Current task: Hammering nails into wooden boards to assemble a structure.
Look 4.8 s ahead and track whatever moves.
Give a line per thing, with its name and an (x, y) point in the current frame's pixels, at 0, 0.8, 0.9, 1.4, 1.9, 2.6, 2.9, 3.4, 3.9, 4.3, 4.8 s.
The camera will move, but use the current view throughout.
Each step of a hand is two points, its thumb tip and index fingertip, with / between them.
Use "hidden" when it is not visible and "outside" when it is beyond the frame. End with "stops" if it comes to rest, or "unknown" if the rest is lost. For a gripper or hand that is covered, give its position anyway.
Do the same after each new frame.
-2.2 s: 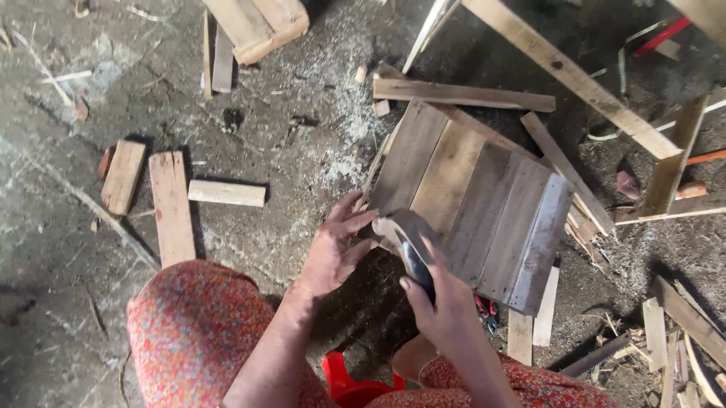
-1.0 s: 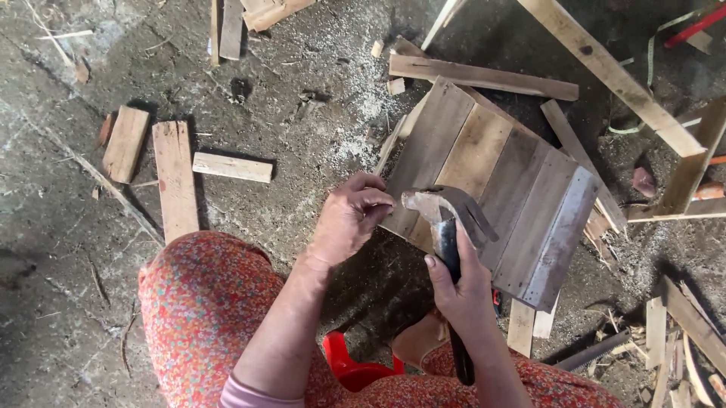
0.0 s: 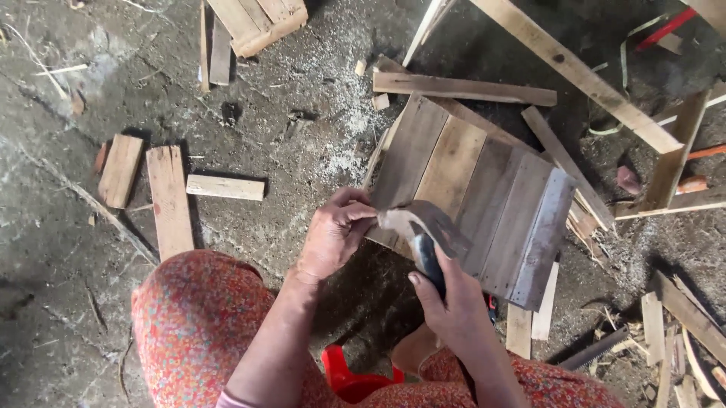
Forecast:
left hand: (377, 222)/(381, 214) (371, 237)/(384, 209) (374, 238)/(388, 212) (391, 238)/(365, 191) (392, 241)/(367, 191) (377, 222)/(383, 212) stops
right hand: (413, 278)/(428, 236) (415, 277)/(422, 254) (409, 277)/(424, 235) (411, 280)/(424, 238) (404, 278)/(420, 234) (416, 275)/(425, 273) (410, 276)/(426, 242) (407, 287)/(424, 241) (409, 275)/(415, 256) (413, 278)/(425, 241) (410, 277)/(420, 243)

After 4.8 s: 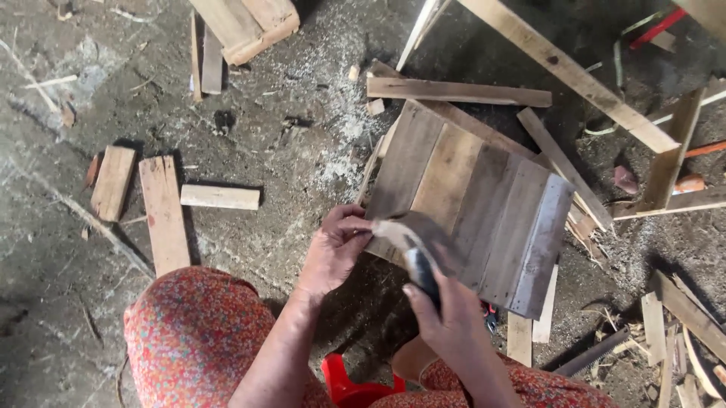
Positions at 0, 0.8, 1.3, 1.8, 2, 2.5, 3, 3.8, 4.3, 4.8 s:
claw hammer with black handle: (420, 265) (415, 267) (417, 259) (410, 259) (435, 272) (423, 273) (411, 252) (446, 257) (436, 256) (432, 254)
left hand: (370, 237)/(375, 227) (369, 240)/(375, 234) (381, 256)/(361, 212) (378, 250)/(364, 216) (379, 249)/(360, 214) (376, 248)/(359, 214) (377, 247)/(361, 211) (379, 247)/(358, 197) (380, 243)/(381, 220) (370, 234)/(373, 224)
right hand: (407, 291)/(416, 256) (411, 297)/(426, 257) (411, 288)/(425, 248) (404, 288)/(420, 245) (412, 292)/(419, 257) (410, 294)/(424, 249) (402, 282)/(412, 270) (428, 289)/(439, 248) (422, 271)/(444, 230) (419, 278)/(438, 235)

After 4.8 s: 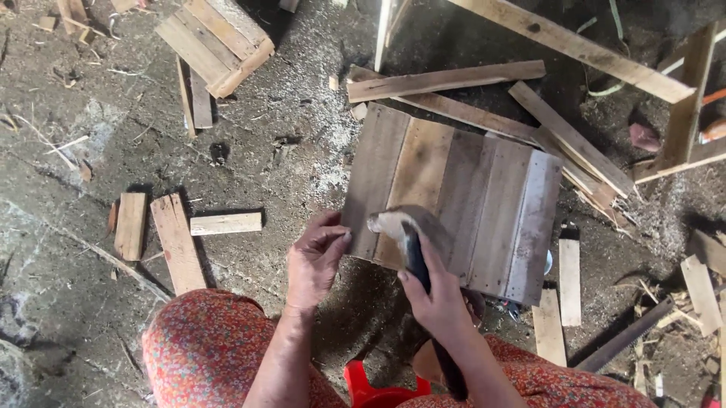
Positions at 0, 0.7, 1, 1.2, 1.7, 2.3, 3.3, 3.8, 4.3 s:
claw hammer with black handle: (413, 252) (381, 258) (385, 262) (395, 264) (390, 267) (385, 263) (378, 259) (411, 248) (392, 269)
left hand: (348, 240)/(350, 230) (350, 244)/(349, 231) (343, 248)/(349, 232) (341, 258)/(348, 231) (340, 263)/(347, 234) (340, 260)/(345, 232) (342, 257)/(349, 234) (344, 222)/(330, 216) (360, 248)/(342, 210)
right hand: (402, 277)/(417, 232) (380, 284)/(387, 237) (380, 289)/(389, 244) (385, 293)/(389, 256) (382, 292)/(388, 246) (379, 294)/(387, 253) (375, 287)/(384, 235) (401, 285)/(408, 232) (385, 296)/(398, 245)

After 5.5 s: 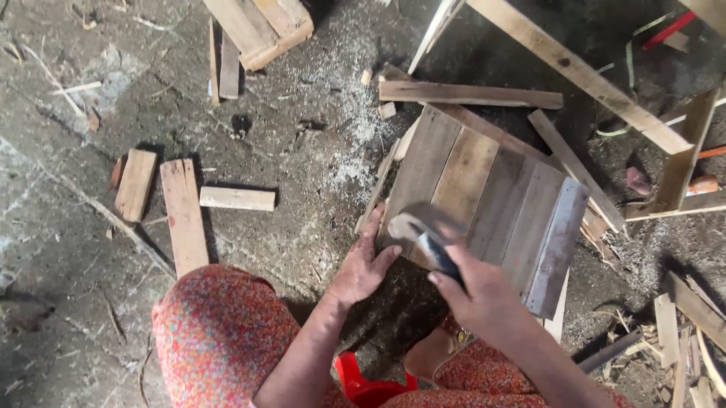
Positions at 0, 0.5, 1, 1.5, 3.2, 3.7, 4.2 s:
claw hammer with black handle: (432, 248) (431, 252) (443, 256) (468, 264) (457, 281) (463, 293) (442, 263)
left hand: (398, 246)/(381, 203) (397, 251)/(382, 211) (398, 248)/(381, 203) (397, 243)/(376, 202) (397, 246)/(372, 201) (390, 243)/(394, 238) (395, 250)/(374, 201)
right hand: (435, 281)/(433, 247) (438, 286)/(435, 252) (441, 290)/(443, 274) (447, 282)/(449, 276) (442, 307)/(443, 262) (434, 308)/(431, 279) (437, 285)/(447, 245)

